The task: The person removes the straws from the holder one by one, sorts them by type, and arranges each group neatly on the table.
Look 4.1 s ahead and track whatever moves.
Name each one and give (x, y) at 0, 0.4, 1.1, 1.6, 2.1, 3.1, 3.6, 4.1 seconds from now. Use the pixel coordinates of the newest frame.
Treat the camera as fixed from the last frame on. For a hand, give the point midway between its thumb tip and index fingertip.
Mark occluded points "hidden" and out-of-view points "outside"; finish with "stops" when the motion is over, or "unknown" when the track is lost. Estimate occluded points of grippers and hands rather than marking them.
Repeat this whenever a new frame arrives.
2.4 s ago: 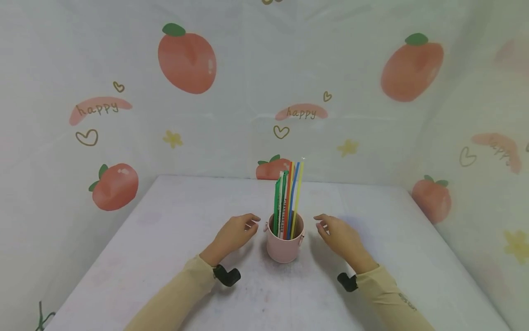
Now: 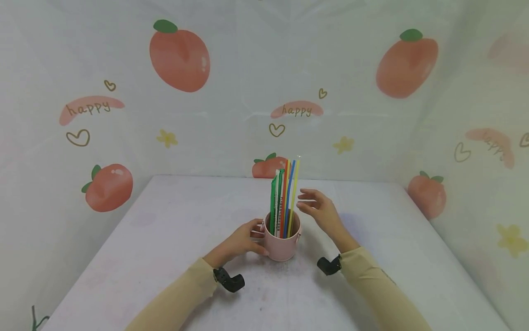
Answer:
yellow wrapped straw: (293, 200) (293, 200) (293, 200) (294, 200) (294, 200) (294, 200) (295, 198) (305, 187)
right hand: (297, 198) (294, 199) (290, 201) (289, 202) (289, 201) (290, 203) (292, 201) (305, 184)

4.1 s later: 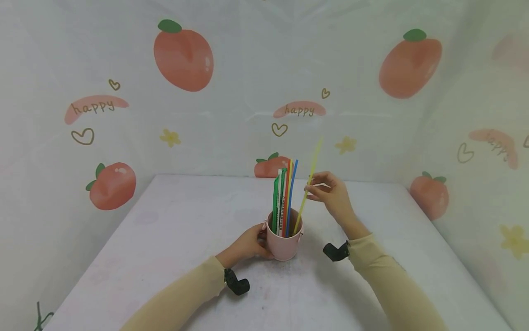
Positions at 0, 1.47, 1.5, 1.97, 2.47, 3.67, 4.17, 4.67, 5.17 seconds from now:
yellow wrapped straw: (308, 187) (319, 209) (318, 211) (316, 220) (312, 223) stops
right hand: (307, 184) (318, 201) (317, 203) (314, 212) (311, 214) stops

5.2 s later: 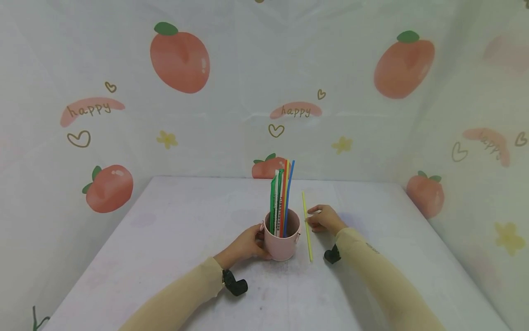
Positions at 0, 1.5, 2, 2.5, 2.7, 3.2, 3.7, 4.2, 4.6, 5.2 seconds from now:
right hand: (306, 218) (310, 197) (307, 183) (294, 186) (292, 188) (289, 191) (288, 193) (285, 195) (287, 195) (291, 190)

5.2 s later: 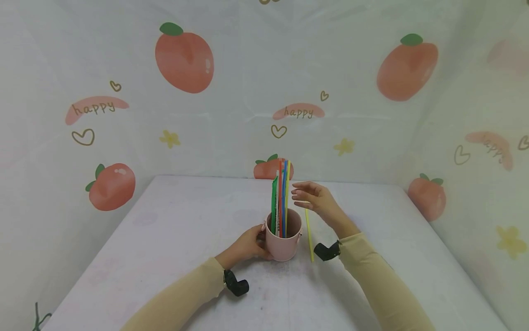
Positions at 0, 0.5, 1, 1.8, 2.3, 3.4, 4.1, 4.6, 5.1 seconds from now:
yellow wrapped straw: (287, 199) (287, 199) (287, 199) (288, 200) (289, 199) (304, 177) (325, 172) (324, 195) (319, 217)
right hand: (293, 190) (291, 194) (287, 200) (284, 203) (288, 201) (304, 171) (326, 165) (323, 186) (318, 205)

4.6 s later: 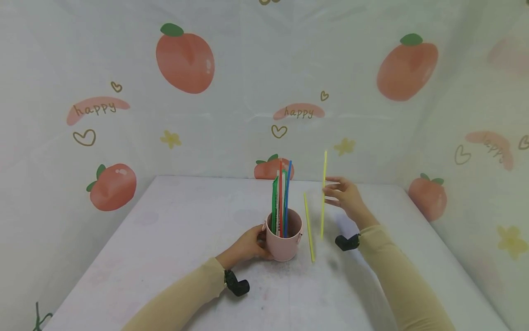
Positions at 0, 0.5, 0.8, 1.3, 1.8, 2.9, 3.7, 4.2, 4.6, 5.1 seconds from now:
yellow wrapped straw: (324, 195) (319, 217) (317, 225) (315, 226) stops
right hand: (323, 186) (318, 205) (315, 212) (313, 215) (312, 216) (312, 218) (312, 218) (313, 217) (314, 217) (311, 202)

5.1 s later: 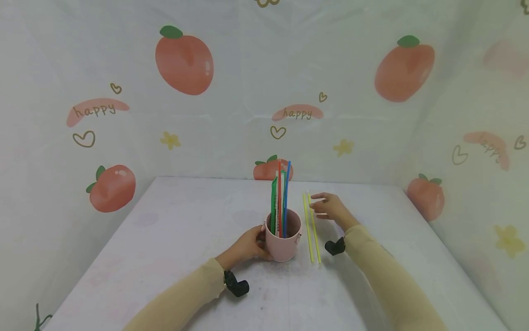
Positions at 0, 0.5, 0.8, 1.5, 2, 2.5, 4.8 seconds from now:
right hand: (310, 202) (299, 186) (292, 189) (284, 199) stops

